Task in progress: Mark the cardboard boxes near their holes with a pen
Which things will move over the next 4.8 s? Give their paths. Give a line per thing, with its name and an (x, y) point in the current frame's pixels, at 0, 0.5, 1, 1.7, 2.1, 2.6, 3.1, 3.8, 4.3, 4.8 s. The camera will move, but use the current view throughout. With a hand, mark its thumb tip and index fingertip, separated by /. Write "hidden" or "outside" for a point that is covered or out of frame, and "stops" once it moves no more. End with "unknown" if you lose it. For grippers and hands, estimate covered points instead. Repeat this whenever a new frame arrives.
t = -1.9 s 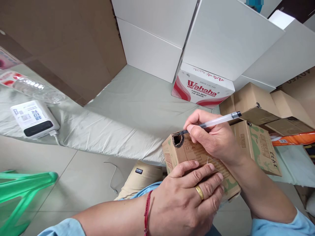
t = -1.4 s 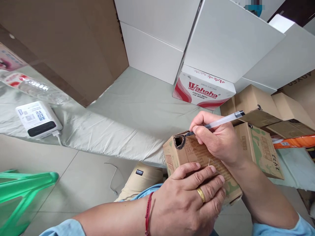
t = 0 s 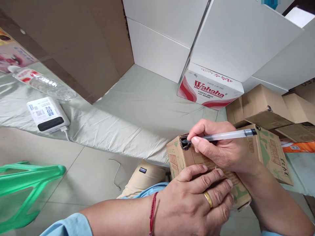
clear pen with black tip: (222, 136) (289, 133) (230, 159) hidden hidden (228, 151) stops
green-printed cardboard box with corner hole: (208, 169) (212, 165) (215, 174) (212, 136) (207, 111) (210, 113) (211, 114) (216, 105) (215, 106) (210, 111)
black smartphone: hidden hidden (213, 146) (213, 146) (213, 146) (207, 143) (215, 140) (224, 137) (225, 139) (228, 140)
left hand: (228, 220)/(233, 198) (221, 221)/(228, 202) (175, 198)/(169, 162) (205, 156)/(192, 109) unknown
right hand: (191, 138)/(193, 145) (268, 121)/(259, 118) (231, 156)/(227, 150) (227, 152)/(227, 122) (230, 127)/(227, 114) (203, 146)/(214, 139) (207, 146)/(218, 141) (201, 146)/(229, 135) (202, 143)/(231, 136) (200, 143)/(235, 136)

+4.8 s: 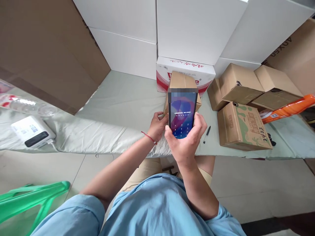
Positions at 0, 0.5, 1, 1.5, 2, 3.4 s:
green-printed cardboard box with corner hole: (182, 97) (180, 102) (180, 101) (181, 101) (146, 115) (106, 74)
black smartphone: (183, 115) (209, 127) (194, 134) (192, 136) stops
right hand: (168, 126)/(195, 111) (199, 135)/(215, 127) (188, 140)/(199, 133) (204, 111)/(196, 112) (166, 130)/(162, 132) (271, 146)/(270, 147)

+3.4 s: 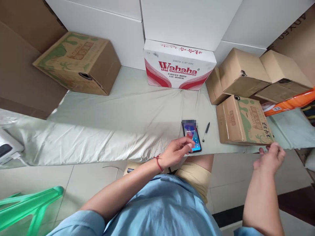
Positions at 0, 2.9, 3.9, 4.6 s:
green-printed cardboard box marked 2422: (244, 121) (152, 121) (157, 117) (126, 123)
right hand: (274, 143)/(272, 143) (182, 125)/(181, 118) (189, 129)/(186, 122) (158, 164)/(163, 141)

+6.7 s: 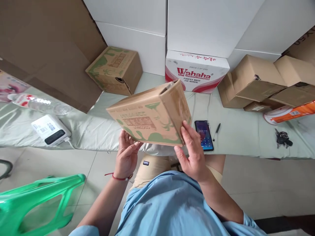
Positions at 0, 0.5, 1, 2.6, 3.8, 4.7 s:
clear pen with black tip: (217, 131) (217, 131) (217, 131) (217, 131) (219, 132) (217, 111)
green-printed cardboard box marked 2422: (152, 115) (169, 112) (177, 110) (169, 124) (167, 134) (168, 134)
left hand: (138, 142)/(129, 126) (146, 142)/(140, 124) (158, 149)/(154, 130) unknown
right hand: (177, 147)/(183, 128) (192, 136)/(197, 120) (194, 133)/(197, 125) (196, 137)/(193, 128) (223, 136)/(217, 133) (213, 109)/(215, 108)

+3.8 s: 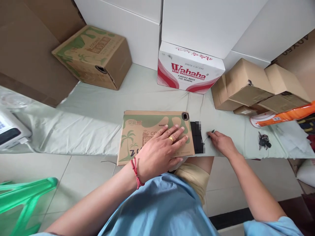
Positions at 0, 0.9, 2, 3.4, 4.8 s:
clear pen with black tip: (210, 134) (212, 116) (201, 121) stops
right hand: (213, 138)/(208, 134) (208, 114)/(210, 112) (190, 114)/(189, 115) stops

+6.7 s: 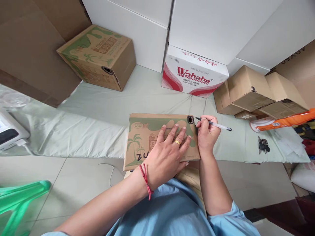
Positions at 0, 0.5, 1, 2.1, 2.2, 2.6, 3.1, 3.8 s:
clear pen with black tip: (214, 124) (211, 123) (212, 124) (209, 125) (209, 125) (208, 123) (211, 125) (227, 146)
right hand: (202, 117)/(201, 119) (201, 117)/(199, 119) (201, 120)/(199, 121) (197, 121)/(195, 124) (196, 120)/(194, 123) (195, 118)/(193, 121) (198, 120)/(196, 123) (227, 149)/(226, 140)

